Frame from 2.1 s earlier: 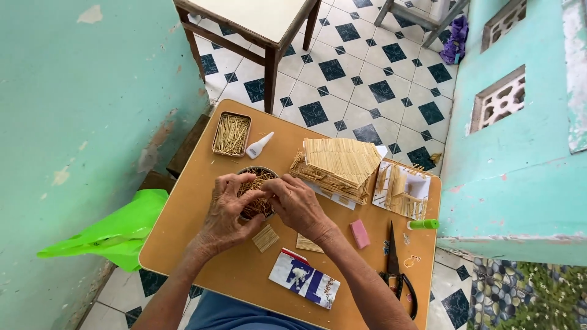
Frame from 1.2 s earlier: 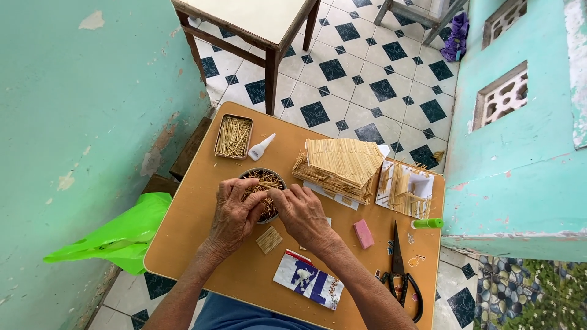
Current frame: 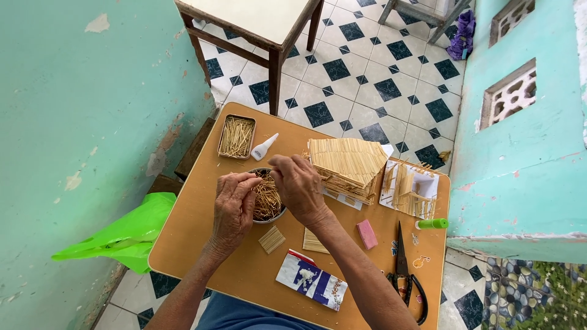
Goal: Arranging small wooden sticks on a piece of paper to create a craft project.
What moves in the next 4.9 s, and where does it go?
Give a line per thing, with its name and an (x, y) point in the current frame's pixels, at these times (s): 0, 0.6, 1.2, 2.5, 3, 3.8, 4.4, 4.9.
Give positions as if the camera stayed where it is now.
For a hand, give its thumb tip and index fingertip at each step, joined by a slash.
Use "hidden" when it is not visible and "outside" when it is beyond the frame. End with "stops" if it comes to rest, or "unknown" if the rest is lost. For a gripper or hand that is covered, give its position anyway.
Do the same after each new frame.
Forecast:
small bunch of thin wooden sticks: hidden hidden hidden hidden hidden (281, 192) (272, 192) (263, 188)
left hand: (253, 190)/(262, 182) (265, 196)/(268, 188) (265, 196)/(268, 185) (280, 196)/(277, 196) (280, 199)/(279, 190) (276, 209)/(268, 179) (264, 190)/(267, 183) (248, 183)/(252, 185)
right hand: (272, 171)/(273, 163) (284, 206)/(281, 188) (284, 207)/(283, 190) (296, 192)/(294, 183) (280, 194)/(282, 191) (296, 185)/(295, 185) (283, 188)/(281, 188) (278, 187)/(277, 186)

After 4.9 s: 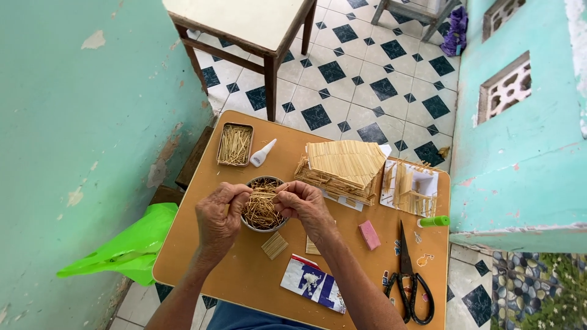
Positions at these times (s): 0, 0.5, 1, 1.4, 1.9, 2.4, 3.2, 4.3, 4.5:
small bunch of thin wooden sticks: (263, 193) (263, 187) (265, 189) (262, 193) (255, 192) (260, 190) (284, 194) (354, 212) (359, 219)
left hand: (248, 190)/(252, 191) (245, 180)/(248, 178) (251, 185)/(254, 184) (241, 185)/(248, 187) (233, 184)/(238, 186) (242, 183)/(248, 185) (284, 194)/(288, 191) (359, 219)/(358, 222) (366, 227)/(365, 229)
right hand: (278, 192)/(277, 191) (277, 195)/(276, 192) (278, 190)/(277, 188) (279, 191)/(278, 189) (279, 192)/(273, 191) (269, 207)/(278, 180) (283, 193)/(283, 191) (363, 211)/(356, 203) (362, 216)/(360, 212)

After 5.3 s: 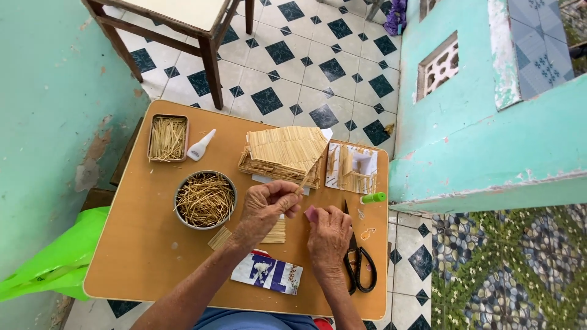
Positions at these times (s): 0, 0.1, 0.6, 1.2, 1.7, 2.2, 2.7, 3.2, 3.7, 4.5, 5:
pink rectangular block: (312, 215) (311, 215) (322, 216) (390, 178) (333, 187) (368, 182) (321, 201) (365, 190) (357, 234) (330, 239) (332, 235)
small bunch of thin wooden sticks: (302, 184) (302, 177) (307, 183) (340, 190) (319, 188) (325, 196) (310, 199) (327, 210) (326, 221) (321, 234) (317, 236)
left hand: (299, 198)/(303, 192) (297, 191)/(300, 188) (302, 193)/(306, 188) (330, 195)/(334, 192) (321, 191)/(328, 184) (315, 200)/(319, 195) (318, 201)/(322, 196) (317, 216)/(318, 211) (316, 223)/(314, 212) (325, 236)/(327, 235) (322, 230)/(324, 238)
right hand: (314, 218)/(319, 212) (312, 222)/(318, 212) (317, 217)/(323, 210) (393, 180)/(399, 177) (333, 188)/(339, 181) (368, 185)/(377, 178) (322, 204)/(328, 194) (364, 192)/(371, 185) (366, 232)/(360, 221) (333, 239)/(328, 230) (333, 235)/(332, 224)

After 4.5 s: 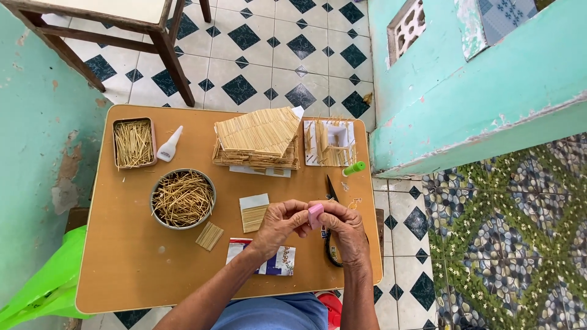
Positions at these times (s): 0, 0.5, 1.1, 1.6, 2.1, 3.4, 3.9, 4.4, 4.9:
pink rectangular block: (316, 215) (317, 211) (310, 211) (311, 211) (312, 208) (309, 206) (305, 201) (336, 189) (292, 211)
small bunch of thin wooden sticks: (307, 212) (304, 213) (299, 216) (298, 205) (296, 195) (298, 198) (302, 203) (305, 207) (302, 210)
left hand: (311, 212)/(314, 211) (309, 208)/(311, 215) (304, 219)/(304, 220) (306, 217)/(306, 218) (291, 208)/(292, 209) (290, 210)/(296, 211) (300, 214)/(306, 215) (295, 218)/(300, 220) (290, 218)/(295, 221)
right hand: (318, 214)/(313, 206) (318, 210)/(316, 200) (311, 207)/(309, 201) (309, 207)/(308, 199) (312, 206)/(312, 198) (309, 213)/(314, 201) (308, 203)/(312, 196) (340, 191)/(345, 182) (292, 216)/(297, 204)

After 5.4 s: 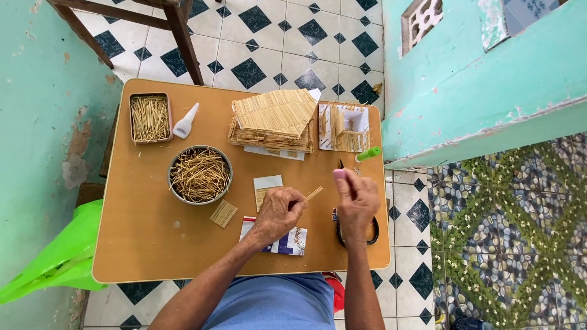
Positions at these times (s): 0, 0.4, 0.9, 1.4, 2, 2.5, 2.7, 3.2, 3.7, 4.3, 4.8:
pink rectangular block: (340, 175) (341, 175) (315, 189) (329, 216) (320, 216) stops
small bunch of thin wooden sticks: (313, 194) (312, 190) (308, 187) (304, 183) (315, 197) (309, 203) (309, 201) (309, 199) (330, 201) (328, 205) (328, 209)
left hand: (302, 204)/(305, 206) (302, 201)/(305, 205) (303, 197)/(305, 197) (297, 194)/(299, 197) (303, 204)/(307, 204) (307, 206)/(309, 206) (309, 206)/(313, 206) (311, 203)/(312, 209) (321, 206)/(322, 210) (330, 209)/(328, 210) (297, 207)/(299, 208)
right hand: (340, 179)/(346, 171) (344, 177)/(348, 168) (315, 194)/(320, 182) (331, 217)/(329, 206) (319, 204)/(320, 189) (313, 199)/(311, 198) (312, 200)/(310, 198) (310, 197)/(311, 194) (375, 195)/(363, 206) (331, 205)/(329, 205) (342, 206)/(341, 206)

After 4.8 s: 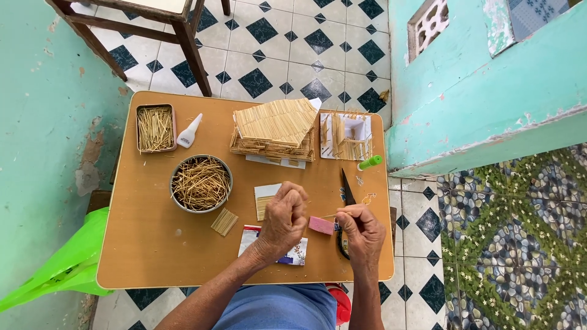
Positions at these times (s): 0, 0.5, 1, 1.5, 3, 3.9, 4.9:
small bunch of thin wooden sticks: (326, 216) (317, 215) (311, 211) (306, 205) (321, 227) (308, 223) (305, 226)
left hand: (294, 215)/(296, 216) (315, 217)/(314, 218) (308, 214)/(308, 215) (299, 208)/(302, 210) (319, 230)/(319, 226) (300, 224)/(303, 223) (296, 224)/(296, 228)
right hand: (340, 214)/(339, 214) (324, 214)/(318, 213) (315, 212)/(314, 209) (308, 207)/(310, 204) (324, 226)/(327, 225) (315, 221)/(316, 221) (311, 226)/(316, 223)

